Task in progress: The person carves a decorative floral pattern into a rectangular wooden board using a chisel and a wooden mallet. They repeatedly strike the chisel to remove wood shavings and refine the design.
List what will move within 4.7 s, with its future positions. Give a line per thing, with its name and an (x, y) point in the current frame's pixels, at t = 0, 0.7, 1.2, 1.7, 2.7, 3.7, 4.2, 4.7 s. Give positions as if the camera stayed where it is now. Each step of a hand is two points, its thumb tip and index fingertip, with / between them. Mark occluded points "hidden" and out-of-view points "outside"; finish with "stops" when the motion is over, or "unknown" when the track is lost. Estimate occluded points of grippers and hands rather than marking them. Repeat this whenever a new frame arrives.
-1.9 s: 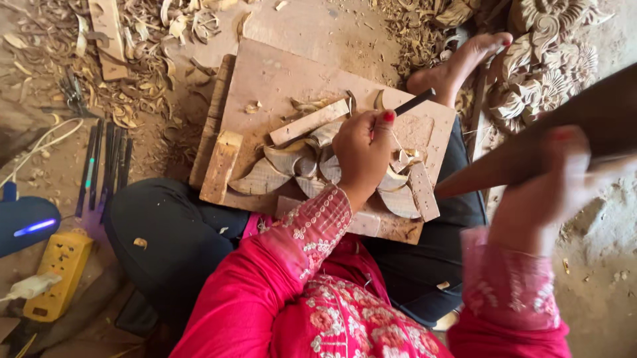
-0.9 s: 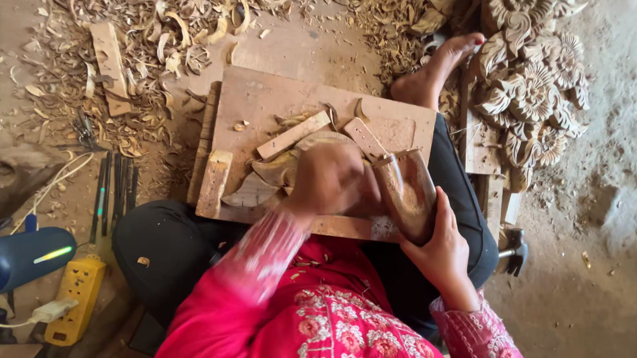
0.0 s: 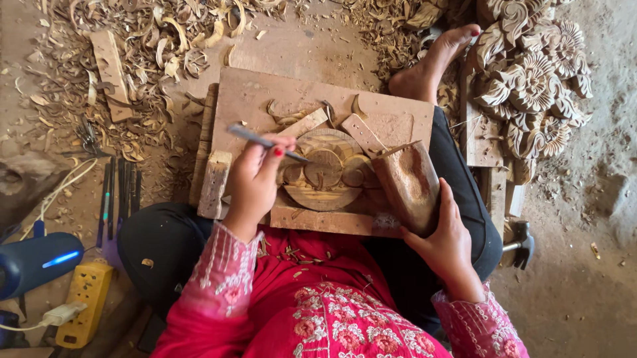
metal chisel: (271, 145) (257, 179) (281, 158) (267, 155) (240, 148) (271, 157) (232, 149) (188, 140)
wooden mallet: (408, 185) (411, 186) (406, 182) (334, 102) (392, 190) (436, 101) (327, 151) (399, 159)
left hand: (279, 146)/(286, 141) (272, 174)/(262, 168) (299, 156)/(289, 157) (295, 162)/(291, 158) (261, 141)/(255, 141) (289, 154)/(277, 155) (272, 163)/(264, 163) (204, 130)/(202, 131)
right hand: (403, 230)/(448, 178) (407, 229)/(451, 177) (406, 224)/(451, 170) (390, 146)/(381, 115) (399, 231)/(427, 171) (408, 196)/(543, 95) (375, 164)/(328, 167) (399, 211)/(442, 150)

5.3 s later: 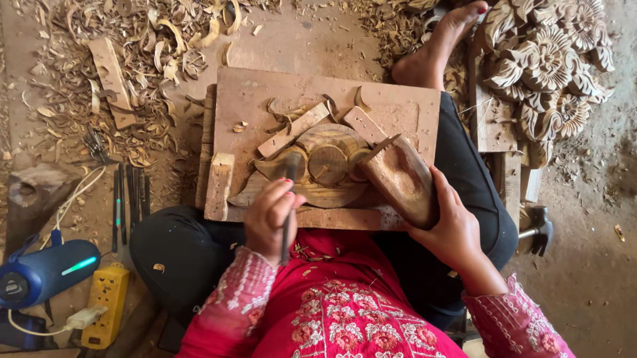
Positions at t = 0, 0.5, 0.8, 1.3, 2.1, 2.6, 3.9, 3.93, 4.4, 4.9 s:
metal chisel: (290, 209) (298, 204) (299, 202) (287, 198) (280, 201) (290, 203) (281, 178) (281, 177) (286, 182) (272, 183)
wooden mallet: (400, 180) (400, 179) (398, 181) (276, 284) (293, 278) (297, 275) (278, 274) (276, 275) (265, 245) (266, 248)
left hand: (305, 194)/(288, 193) (310, 188)/(297, 188) (310, 185)/(298, 187) (297, 183)/(289, 182) (300, 183)/(282, 186) (308, 188)/(291, 189) (299, 164)/(286, 164) (299, 164)/(287, 163) (307, 166)/(293, 168) (296, 162)/(283, 164)
right hand: (406, 225)/(436, 167) (408, 225)/(438, 166) (405, 231)/(435, 170) (334, 307)/(304, 250) (348, 307)/(307, 302) (354, 309)/(330, 291) (353, 299)/(334, 266) (354, 298)/(335, 267) (340, 263)/(293, 227) (330, 271)/(297, 238)

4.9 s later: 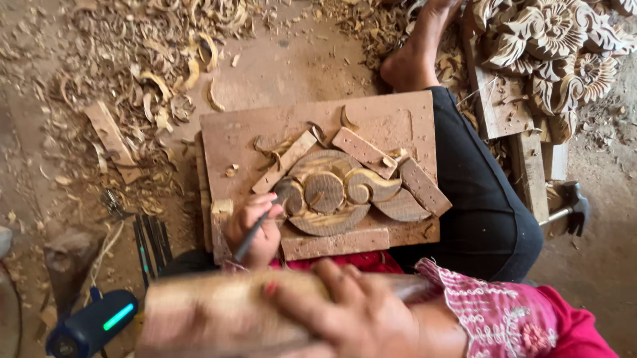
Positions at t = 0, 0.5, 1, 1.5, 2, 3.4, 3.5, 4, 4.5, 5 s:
metal chisel: (257, 226) (205, 221) (220, 220) (219, 233) (242, 198) (301, 143) (305, 146) stops
wooden mallet: (244, 313) (403, 231) (404, 224) (406, 224) (407, 223) (390, 93) (368, 97) (368, 95) (358, 95) (412, 90)
left hand: (278, 199)/(265, 205) (225, 213)/(217, 208) (238, 218)/(229, 212) (237, 216)/(224, 213) (270, 213)/(262, 206) (308, 169)/(298, 159) (309, 169)/(299, 159) (310, 174)/(300, 160) stops
right hand: (315, 322)/(273, 298) (414, 275)/(430, 219) (408, 273)/(445, 210) (407, 268)/(446, 211) (408, 268)/(445, 209) (394, 125)/(415, 63) (393, 125)/(420, 62) (391, 122)/(420, 58) (394, 118)/(408, 57) (389, 134)/(418, 48)

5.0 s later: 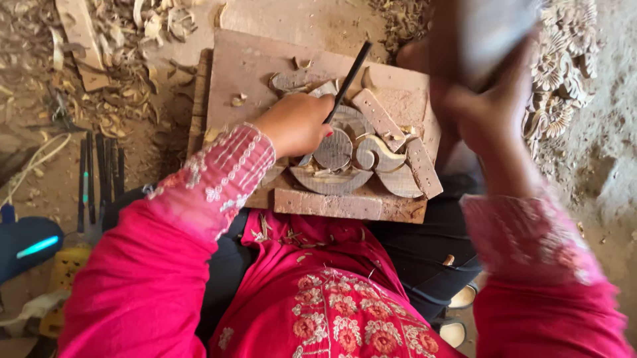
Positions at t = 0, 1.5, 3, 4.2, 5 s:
metal chisel: (336, 102) (331, 71) (390, 210) (370, 213) (351, 199)
wooden mallet: (478, 55) (401, 165) (410, 166) (518, 289) (480, 227)
left hand: (331, 131)/(321, 117) (333, 55)/(341, 81) (408, 228)/(418, 205) (383, 227)/(370, 217) (398, 241)/(379, 227)
right hand: (435, 98)/(502, 11) (401, 214)/(441, 158) (405, 215)/(450, 162) (420, 303)/(471, 267) (441, 276)/(522, 238)

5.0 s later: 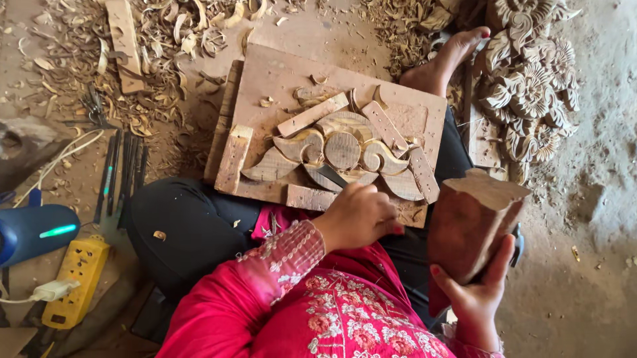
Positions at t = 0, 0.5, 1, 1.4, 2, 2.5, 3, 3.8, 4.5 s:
metal chisel: (360, 194) (386, 166) (387, 163) (354, 176) (370, 190) (345, 186) (324, 184) (360, 217) (353, 208)
wooden mallet: (473, 229) (542, 210) (554, 222) (536, 222) (484, 219) (401, 222) (413, 177) (417, 194) (437, 202)
left hand: (402, 233)/(384, 221) (424, 172)/(400, 176) (420, 169)/(396, 176) (380, 184)/(369, 187) (403, 213)/(386, 203) (360, 214)/(354, 187) (339, 185)/(328, 183) (394, 234)/(363, 238) (374, 205)/(355, 219)
right hand: (437, 273)/(510, 239) (470, 258)/(546, 215) (444, 239)/(499, 179) (483, 267)/(543, 212) (454, 263)/(527, 208) (412, 288)/(462, 237) (396, 239)/(441, 179) (404, 234)/(454, 189) (420, 245)/(482, 195)

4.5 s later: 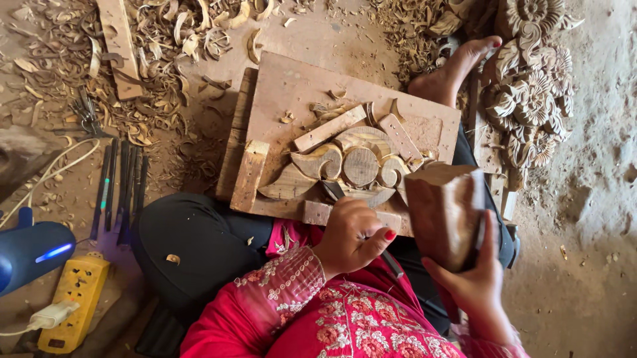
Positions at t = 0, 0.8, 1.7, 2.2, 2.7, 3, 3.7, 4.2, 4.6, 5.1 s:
metal chisel: (366, 233) hidden (332, 130) (339, 133) (344, 150) (347, 150) (244, 139) (299, 139) (264, 125) (171, 130)
wooden mallet: (446, 219) (410, 248) (422, 207) (468, 176) (436, 115) (446, 118) (448, 168) (420, 205) stops
left hand: (391, 233)/(367, 242) (300, 175)/(312, 195) (341, 149)/(333, 146) (348, 155)/(338, 152) (348, 165)/(342, 157) (350, 166)/(344, 160) (277, 152)/(273, 146) (318, 156)/(314, 149) (301, 135)/(294, 131) (216, 137)/(211, 136)
right hand: (428, 263)/(493, 214) (423, 318)/(465, 258) (411, 251)/(450, 204) (444, 226)/(516, 173) (464, 153)/(515, 103) (477, 156)/(530, 104) (439, 223)/(492, 174) (419, 250)/(456, 200) (414, 254)/(457, 202) (413, 253)/(453, 204)

